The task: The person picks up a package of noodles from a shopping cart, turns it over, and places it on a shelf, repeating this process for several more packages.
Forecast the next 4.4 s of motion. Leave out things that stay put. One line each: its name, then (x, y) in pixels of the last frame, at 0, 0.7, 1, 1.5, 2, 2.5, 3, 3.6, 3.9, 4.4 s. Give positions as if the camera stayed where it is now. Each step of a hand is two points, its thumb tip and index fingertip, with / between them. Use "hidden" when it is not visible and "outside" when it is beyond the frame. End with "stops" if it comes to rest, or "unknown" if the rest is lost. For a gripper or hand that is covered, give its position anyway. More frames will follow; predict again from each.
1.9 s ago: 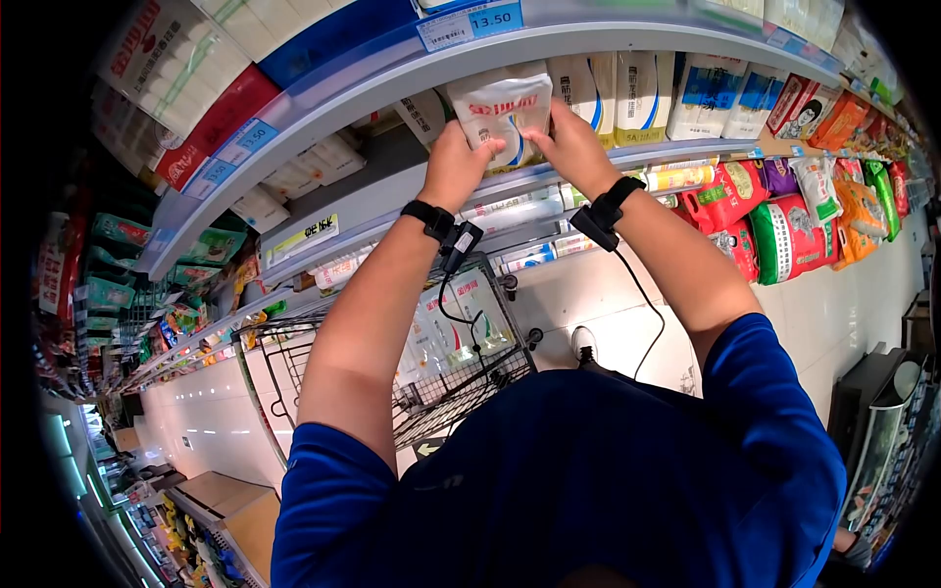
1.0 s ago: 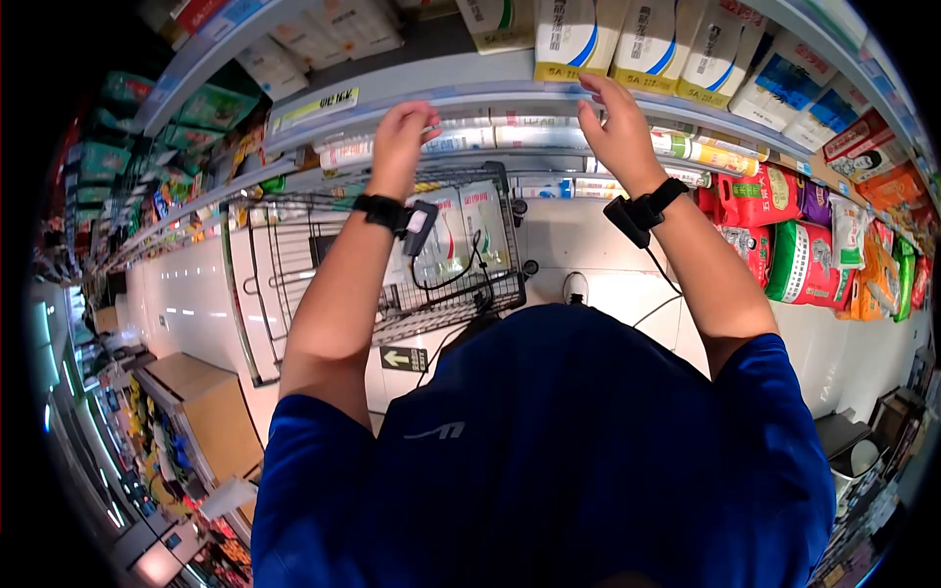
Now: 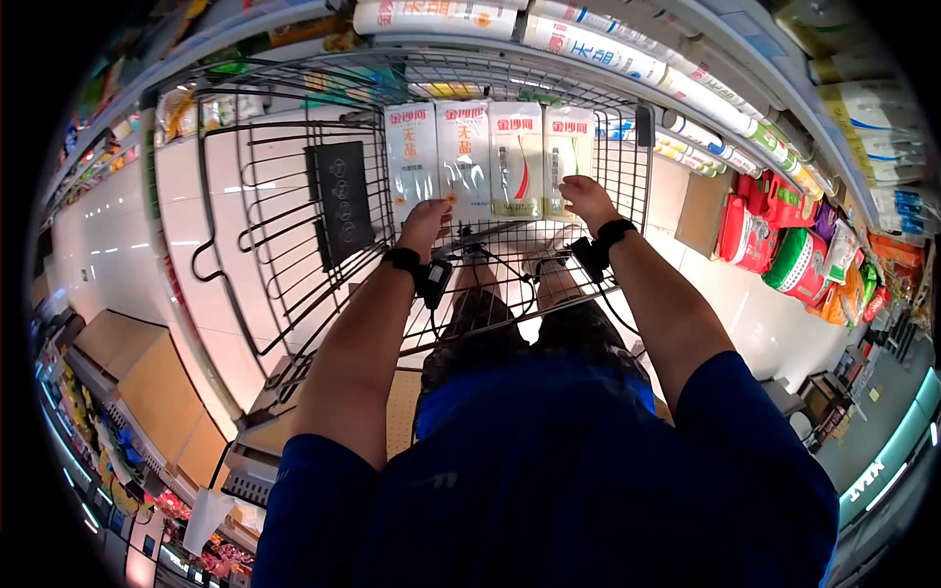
green-striped noodle package: (568, 159) (567, 161) (568, 171) (633, 194) (837, 240) (875, 129) (837, 35) (856, 63) (865, 56) (865, 56)
left hand: (445, 199)/(449, 200) (561, 179)/(556, 177) (557, 174)/(555, 178) (622, 204)/(595, 182) (812, 329)/(826, 263) (890, 134)/(899, 115) (838, 36)/(815, 6) (830, 24)/outside (594, 69)/(598, 77) (489, 171)/(487, 170)
right hand: (559, 181)/(562, 177) (581, 174)/(579, 179) (574, 172)/(578, 178) (656, 213)/(629, 196) (850, 351)/(845, 279) unknown

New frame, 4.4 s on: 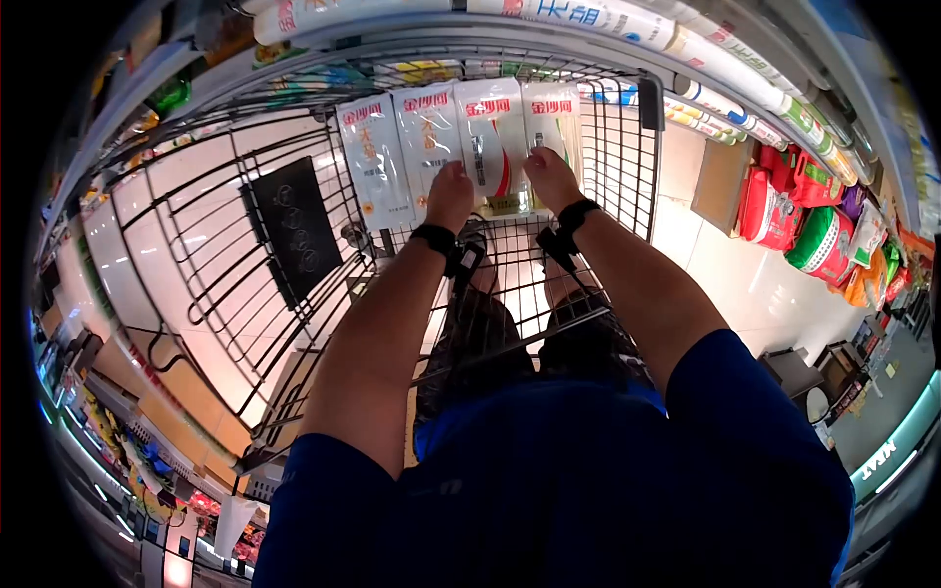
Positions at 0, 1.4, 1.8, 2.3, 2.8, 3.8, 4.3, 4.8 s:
red-striped noodle package: (493, 144) hidden hidden (815, 548) hidden hidden hidden hidden

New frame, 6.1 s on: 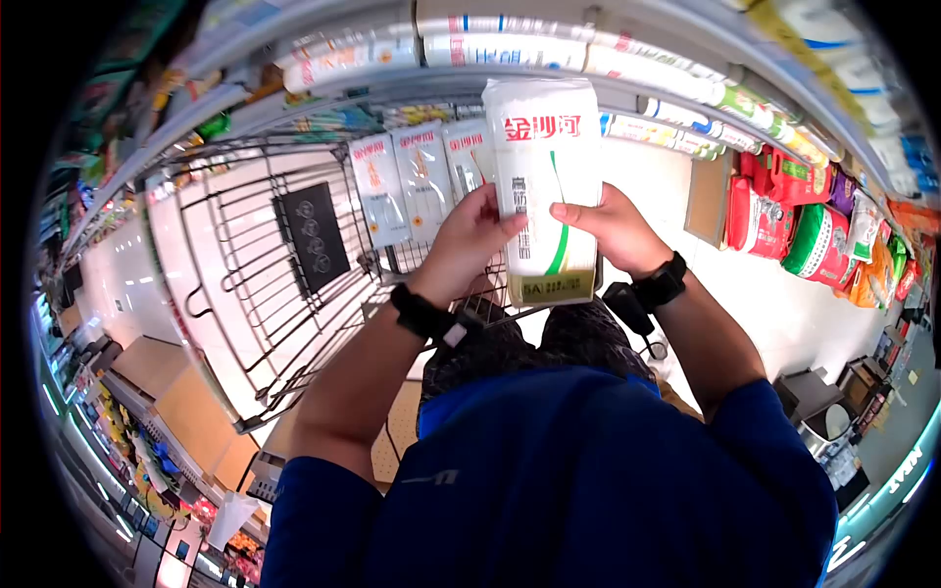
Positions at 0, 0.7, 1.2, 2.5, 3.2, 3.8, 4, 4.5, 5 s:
red-striped noodle package: (468, 156) (468, 156) (468, 156) (468, 156) (468, 156) (473, 171) (477, 169) (485, 180) (491, 202)

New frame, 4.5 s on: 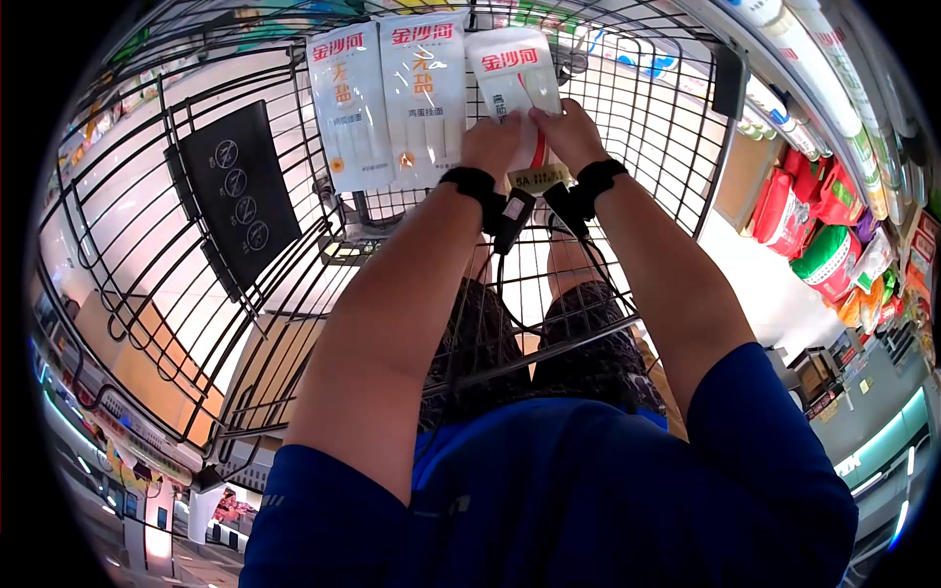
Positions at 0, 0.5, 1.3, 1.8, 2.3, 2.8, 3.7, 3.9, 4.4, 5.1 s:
red-striped noodle package: (520, 110) (622, 213) hidden hidden hidden hidden hidden hidden hidden hidden
orange-lettered noodle package: (423, 100) (423, 100) (423, 100) (423, 100) (423, 100) (423, 100) (428, 93) (426, 95) (524, 119) hidden
left hand: (513, 111)/(497, 123) (579, 204)/(578, 177) unknown
right hand: (532, 107)/(548, 110) (660, 207)/(623, 169) unknown

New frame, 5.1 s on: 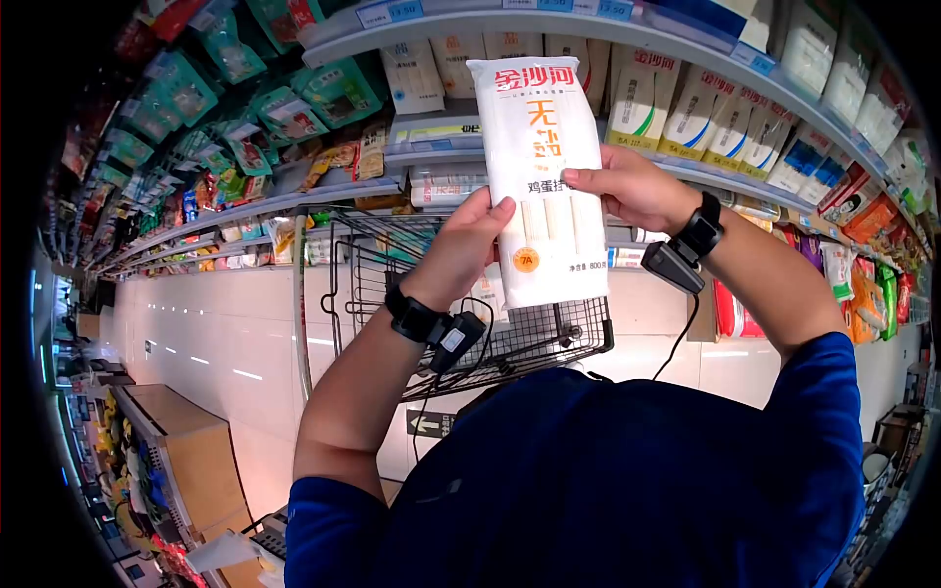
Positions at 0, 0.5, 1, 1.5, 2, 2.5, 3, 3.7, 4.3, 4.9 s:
orange-lettered noodle package: (544, 182) (740, 189) (592, 14) (504, 78) (510, 74) hidden hidden hidden hidden (517, 65)
orange-lettered noodle package: (488, 291) (488, 291) (488, 291) (488, 291) (488, 291) (488, 291) (486, 288) (498, 296) (517, 254) (545, 216)
left hand: (507, 196)/(523, 192) (717, 214)/(723, 195) (543, 76)/(543, 39) (477, 100)/(476, 87) (503, 67)/(491, 63) (454, 196)/(459, 199) (481, 306)/(481, 298) (486, 306)/(482, 303) (506, 267)/(493, 257) (520, 190)/(588, 173)
right hand: (567, 168)/(547, 163) (765, 195)/(745, 172) (635, 69)/(614, 27) (518, 97)/(514, 84) (532, 58)/(545, 51) (503, 209)/(499, 212) (498, 291)/(503, 298) (498, 296)/(504, 300) (527, 253)/(522, 245) (583, 286)/(579, 245)

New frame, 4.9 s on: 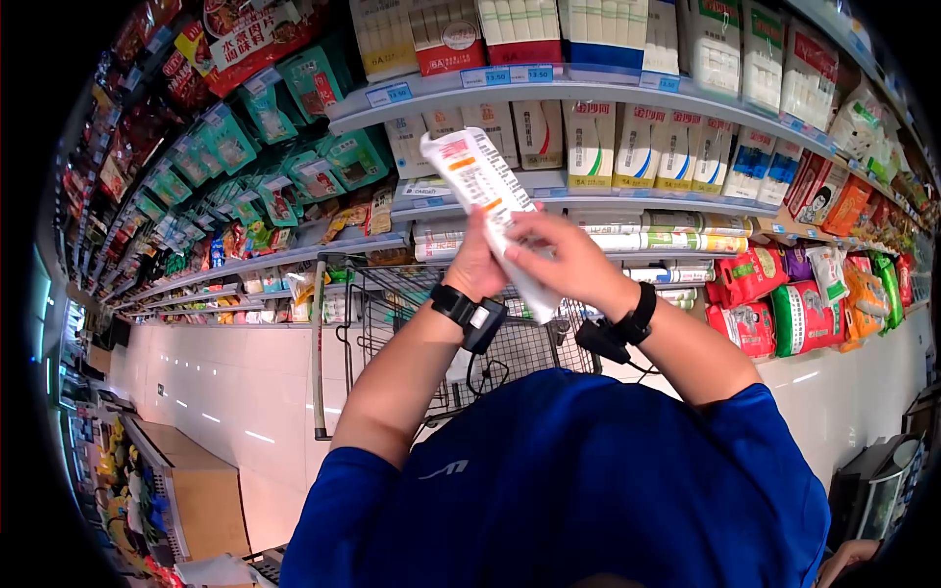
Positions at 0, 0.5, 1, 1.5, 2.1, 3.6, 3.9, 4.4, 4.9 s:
orange-lettered noodle package: (493, 220) (525, 232) (502, 206) (480, 141) (485, 140) hidden hidden hidden (476, 137)
orange-lettered noodle package: (458, 348) (458, 348) (458, 348) (458, 348) (458, 348) (458, 349) (463, 351) (501, 339) (544, 241)
left hand: (466, 196)/(526, 192) (533, 211)/(535, 220) (495, 235)/(490, 219) (475, 158)/(473, 148) (479, 138)/(464, 142) (450, 350)/(445, 350) (456, 340)/(457, 349) (488, 333)/(491, 339) (525, 244)/(536, 243)
right hand: (513, 253)/(511, 230) (543, 218)/(527, 215) (521, 226)/(518, 199) (498, 159)/(501, 145) (515, 151)/(514, 137) (461, 344)/(465, 344) (465, 344)/(469, 348) (502, 333)/(505, 332) (550, 242)/(551, 228)

